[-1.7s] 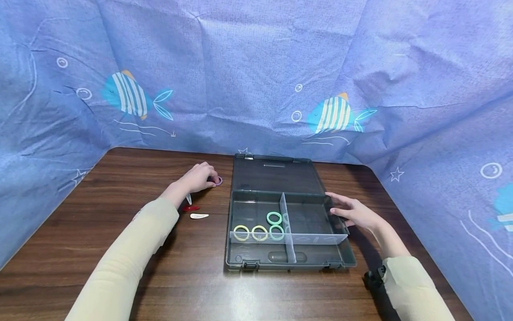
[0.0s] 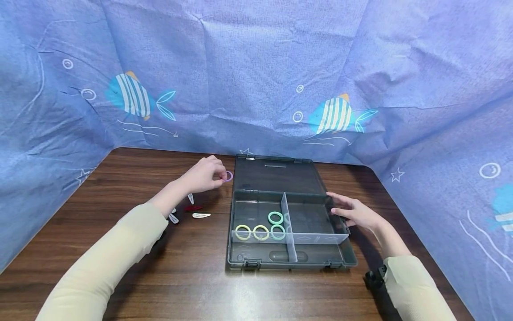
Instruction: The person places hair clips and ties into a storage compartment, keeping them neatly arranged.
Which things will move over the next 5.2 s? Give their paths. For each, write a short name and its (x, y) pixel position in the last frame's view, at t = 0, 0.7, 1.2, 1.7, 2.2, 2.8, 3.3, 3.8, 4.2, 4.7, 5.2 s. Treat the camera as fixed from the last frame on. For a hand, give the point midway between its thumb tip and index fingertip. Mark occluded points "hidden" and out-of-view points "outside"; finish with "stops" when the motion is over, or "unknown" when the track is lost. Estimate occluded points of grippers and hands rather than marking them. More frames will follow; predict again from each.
purple hair tie: (227, 177) (240, 185) (250, 196) (256, 203) (258, 210) (258, 216) stops
left hand: (222, 183) (235, 192) (244, 202) (250, 210) (253, 217) (255, 221) (255, 220) (252, 219) (247, 215) (232, 210) (217, 210)

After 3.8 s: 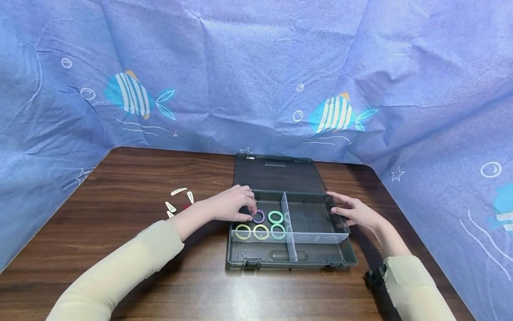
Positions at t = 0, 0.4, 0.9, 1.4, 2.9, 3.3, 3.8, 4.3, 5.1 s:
white snap hair clip: hidden hidden hidden hidden (203, 215) (202, 215) (203, 214) (208, 210) (226, 197)
left hand: (252, 218) (247, 214) (233, 210) (217, 209) (201, 217) (200, 218) (200, 216) (205, 211) (222, 200)

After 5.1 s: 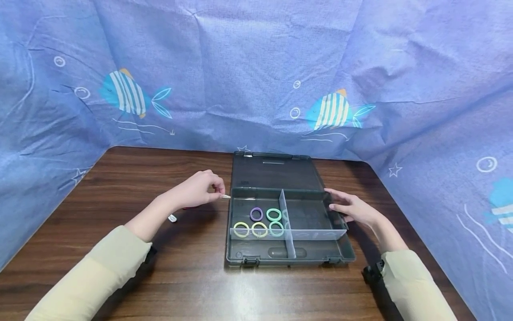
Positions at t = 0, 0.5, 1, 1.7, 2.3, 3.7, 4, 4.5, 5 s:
white snap hair clip: (224, 195) (238, 190) (254, 188) (282, 197) (299, 205) (299, 227) (300, 231) stops
left hand: (220, 198) (236, 192) (253, 190) (282, 198) (300, 206) (300, 229) (299, 231) (299, 231) (303, 227)

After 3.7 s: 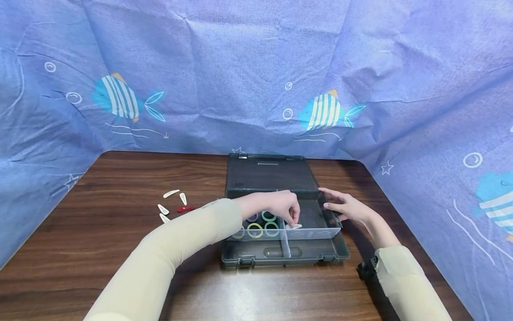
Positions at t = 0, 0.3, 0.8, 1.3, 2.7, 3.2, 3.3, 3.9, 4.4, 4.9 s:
left hand: (295, 228) (294, 230) (294, 230) (298, 226) (267, 229) (239, 229) (232, 227) (199, 209) (188, 205) (186, 207)

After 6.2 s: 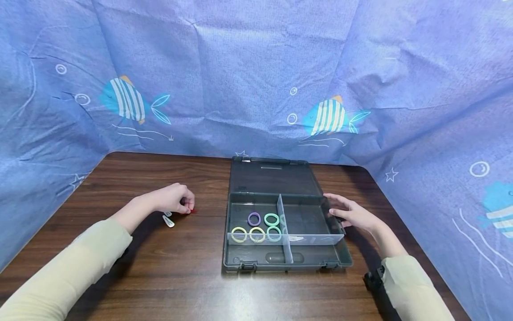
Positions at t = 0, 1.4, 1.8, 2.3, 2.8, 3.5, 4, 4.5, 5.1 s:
red snap hair clip: (190, 211) (207, 194) (216, 187) (230, 178) (253, 175) (280, 183) (300, 198) (305, 211) (298, 224)
left hand: (187, 212) (205, 196) (214, 188) (229, 180) (252, 177) (282, 185) (304, 200) (309, 213) (303, 225)

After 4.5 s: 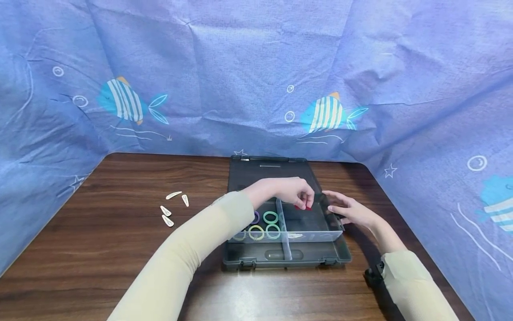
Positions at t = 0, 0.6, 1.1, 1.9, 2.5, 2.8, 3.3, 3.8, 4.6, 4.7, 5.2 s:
red snap hair clip: (303, 209) (296, 221) (294, 226) stops
left hand: (307, 210) (302, 222) (297, 226) (301, 223) (301, 218) (292, 215) (272, 212) (251, 204) (192, 196) (185, 198) (167, 205)

